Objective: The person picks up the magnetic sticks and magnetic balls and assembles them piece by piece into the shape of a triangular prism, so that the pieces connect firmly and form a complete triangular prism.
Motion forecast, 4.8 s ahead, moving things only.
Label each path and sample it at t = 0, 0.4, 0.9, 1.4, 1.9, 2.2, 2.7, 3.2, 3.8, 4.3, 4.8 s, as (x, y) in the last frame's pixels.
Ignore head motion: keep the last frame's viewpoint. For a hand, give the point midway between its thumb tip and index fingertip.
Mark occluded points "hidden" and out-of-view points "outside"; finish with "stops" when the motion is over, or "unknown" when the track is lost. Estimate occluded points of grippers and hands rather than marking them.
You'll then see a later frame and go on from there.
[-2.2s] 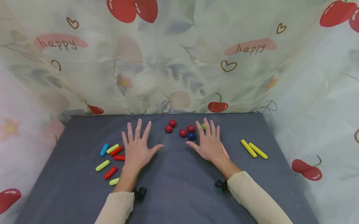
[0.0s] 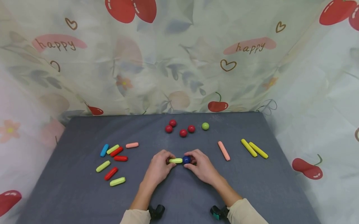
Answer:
red magnetic ball: (169, 129) (169, 129) (169, 129) (165, 139) (170, 158) (169, 160) stops
short pink magnetic stick: (132, 145) (132, 145) (132, 145) (132, 145) (132, 145) (132, 145) (132, 145) (156, 140) (172, 148) (171, 149) (171, 150)
left hand: (176, 160) (173, 146) (171, 127) (168, 139) (172, 157) (170, 157) (135, 142) (160, 138) (174, 145) (171, 154) (171, 156)
right hand: (184, 158) (189, 157) (189, 157) (189, 157) (189, 158) (188, 158) (188, 158) (188, 158) (188, 158) (187, 152) (180, 135)

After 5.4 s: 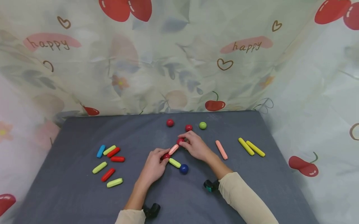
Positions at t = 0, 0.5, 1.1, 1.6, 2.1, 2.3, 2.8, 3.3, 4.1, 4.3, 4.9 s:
blue magnetic ball: (184, 169) (175, 168) (165, 156) stops
short lime magnetic stick: (175, 163) (172, 156) (171, 147) stops
red magnetic ball: (167, 157) (169, 148) (175, 138) stops
short pink magnetic stick: (173, 149) (179, 148) (182, 145) stops
red magnetic ball: (180, 142) (189, 147) (188, 152) stops
short red magnetic stick: (118, 159) (118, 159) (118, 159) (120, 157) (169, 149) (176, 153) stops
short red magnetic stick: (113, 152) (113, 152) (113, 152) (113, 152) (113, 152) (113, 152) (113, 152) (113, 152) (115, 152) (121, 153) (164, 149)
left hand: (170, 152) (171, 154) (157, 148) (125, 156) (172, 148) (179, 152) (175, 151) (170, 153) (122, 151) (126, 150) (166, 148)
right hand: (180, 139) (186, 146) (187, 152) stops

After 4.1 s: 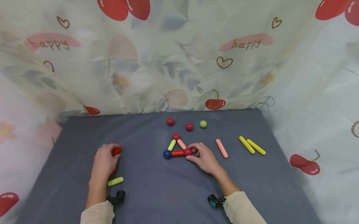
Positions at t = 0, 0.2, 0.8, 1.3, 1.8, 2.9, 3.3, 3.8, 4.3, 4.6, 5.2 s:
blue magnetic ball: (167, 154) (167, 154) (167, 154) hidden hidden hidden (170, 143) (178, 136) stops
short lime magnetic stick: (172, 145) (172, 145) (172, 145) (172, 145) (172, 145) (176, 146) (180, 143) (184, 143) stops
red magnetic ball: (176, 137) (176, 137) (176, 137) (176, 137) (176, 137) (181, 140) (190, 144) (192, 150) stops
short pink magnetic stick: (182, 144) (182, 144) (182, 144) (182, 144) (182, 144) (184, 149) (184, 152) stops
red magnetic ball: (188, 152) (188, 152) (188, 152) (188, 152) (188, 152) (188, 159) (179, 161) (172, 154) stops
short red magnetic stick: (178, 154) (178, 154) (178, 154) (178, 154) (178, 154) (178, 156) (175, 152) (175, 145) stops
short red magnetic stick: (116, 151) (121, 152) (164, 148) (166, 150) (167, 151) (168, 152) (170, 139) (178, 133) stops
red magnetic ball: (189, 127) (189, 127) (189, 127) (189, 127) (188, 128) (168, 147) (170, 134) (178, 127) stops
short lime magnetic stick: (116, 181) (116, 181) (116, 181) (116, 181) (116, 181) (116, 181) (116, 181) (116, 181) (114, 182) (122, 172) (168, 146)
left hand: (123, 150) (126, 149) (166, 147) (170, 151) (170, 151) (170, 151) (171, 153) (163, 153) (126, 175) (128, 166) (171, 143)
right hand: (187, 151) (187, 151) (187, 151) (187, 146) (186, 126) (179, 136) (186, 143) (188, 149) stops

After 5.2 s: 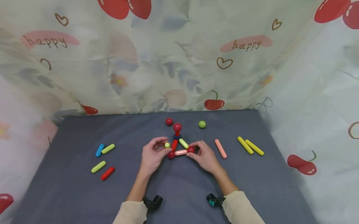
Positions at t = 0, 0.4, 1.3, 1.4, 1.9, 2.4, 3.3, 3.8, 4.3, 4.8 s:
short lime magnetic stick: (183, 143) (183, 143) (183, 143) (183, 143) (183, 143) (183, 142) (169, 138) stops
red magnetic ball: (191, 150) (191, 150) (192, 150) (191, 150) (191, 150) (192, 145) (171, 131) stops
short pink magnetic stick: (181, 152) (181, 152) (181, 152) (181, 152) (181, 152) (184, 151) (177, 137) stops
red magnetic ball: (171, 155) (171, 155) (171, 155) (171, 155) (171, 155) (175, 158) (183, 145) stops
short red magnetic stick: (177, 133) (177, 133) (177, 133) (177, 133) (177, 133) (174, 134) (164, 145) (165, 141) stops
red magnetic ball: (177, 128) (177, 128) (177, 128) (177, 128) (177, 128) (174, 129) (164, 139) (165, 135) stops
short lime magnetic stick: (167, 146) (171, 150) (171, 150) (171, 150) (171, 150) (175, 153) (183, 141) (186, 139) stops
red magnetic ball: (169, 122) (169, 122) (162, 118) (161, 121) (171, 142) (175, 146) (183, 135) (186, 133) stops
long pink magnetic stick: (220, 149) (220, 149) (220, 149) (220, 149) (220, 149) (220, 149) (220, 149) (219, 147) (218, 145) (184, 117)
left hand: (170, 143) (170, 141) (165, 118) (164, 121) (173, 140) (165, 133) (166, 144) stops
right hand: (188, 149) (188, 149) (189, 149) (188, 149) (189, 149) (190, 143) (182, 143) (198, 141) (216, 144) (182, 121)

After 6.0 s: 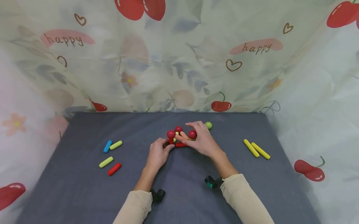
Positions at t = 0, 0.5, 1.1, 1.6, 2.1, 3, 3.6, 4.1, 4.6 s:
short lime magnetic stick: (176, 136) (176, 136) (176, 136) hidden hidden (191, 143) (190, 145) (186, 139) (186, 139)
red magnetic ball: (178, 129) (178, 129) (178, 129) (178, 129) (178, 129) (195, 151) (187, 155) (182, 149) (182, 149)
short pink magnetic stick: (183, 134) (183, 134) (183, 134) (183, 134) (184, 139) (185, 150) (180, 147) (176, 139) (176, 139)
red magnetic ball: hidden hidden hidden hidden hidden (175, 149) (173, 141) (170, 134) (170, 134)
short red magnetic stick: (181, 145) (181, 145) (181, 145) (181, 145) (181, 145) (182, 141) (183, 139) (181, 133) (181, 133)
short red magnetic stick: (171, 141) (171, 141) (171, 141) (171, 141) (171, 141) (185, 136) (193, 134) (190, 129) (190, 129)
red magnetic ball: (171, 134) (171, 134) (171, 134) (171, 134) (171, 134) (191, 126) (194, 129) (191, 124) (191, 124)
short lime magnetic stick: (192, 140) (192, 140) (192, 140) (192, 140) (192, 140) (176, 146) (173, 138) (170, 130) (170, 130)
red magnetic ball: (192, 134) (192, 134) (192, 134) (192, 134) (192, 134) (176, 140) (173, 132) (170, 125) (170, 125)
long pink magnetic stick: (182, 138) (183, 138) (183, 138) (184, 139) (183, 140) (183, 139) (183, 135) (180, 129) (180, 129)
short red magnetic stick: (114, 169) (124, 158) (136, 143) (184, 131) (184, 133) (184, 132) (184, 130) (180, 124) (180, 124)
short lime magnetic stick: (106, 162) (106, 162) (106, 162) (106, 162) (106, 162) (106, 162) (106, 162) (106, 162) (139, 154)
right hand: (183, 136) (189, 141) (189, 141) (189, 141) (189, 143) (191, 149) (191, 136) (189, 131) (188, 130)

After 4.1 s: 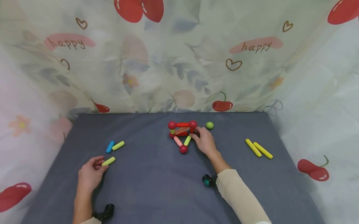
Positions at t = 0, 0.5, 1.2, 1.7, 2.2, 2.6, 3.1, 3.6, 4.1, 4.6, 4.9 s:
blue magnetic ball: (174, 145) (174, 145) (174, 145) (180, 141) (185, 136) (190, 132) hidden hidden hidden hidden hidden
short lime magnetic stick: (187, 141) (187, 141) (187, 141) (187, 141) (188, 138) (188, 136) (185, 133) stops
red magnetic ball: (183, 149) (183, 149) (183, 149) (183, 149) (183, 149) (187, 145) (192, 140) stops
red magnetic ball: (172, 135) (172, 135) (172, 135) (172, 135) (172, 135) (170, 135) (174, 144) stops
red magnetic ball: (193, 124) (193, 124) (193, 124) (193, 124) (193, 124) (191, 123) (181, 118) stops
short lime magnetic stick: (172, 131) (172, 131) (172, 131) (172, 131) (172, 131) (170, 131) (174, 141) stops
red magnetic ball: (172, 125) (172, 125) (172, 125) (172, 125) (172, 125) (170, 126) (175, 135) stops
short lime magnetic stick: (108, 162) (140, 154) (183, 144) (182, 144) (183, 145) (184, 146) (193, 137) (193, 137) (193, 137) (193, 137) hidden
green magnetic ball: (210, 126) (210, 126) (209, 125) (192, 133) (183, 140) (184, 140) (195, 131) (194, 131) (194, 131) (194, 131) hidden
long yellow magnetic stick: (254, 147) (254, 147) (254, 147) (254, 147) (254, 147) (254, 147) (254, 147) (254, 147) (225, 131) (195, 114) (184, 125)
right hand: (190, 131) (189, 130) (207, 123) (192, 133) (184, 142) (183, 146) (193, 139) (224, 140) (234, 142) (195, 115) (183, 126)

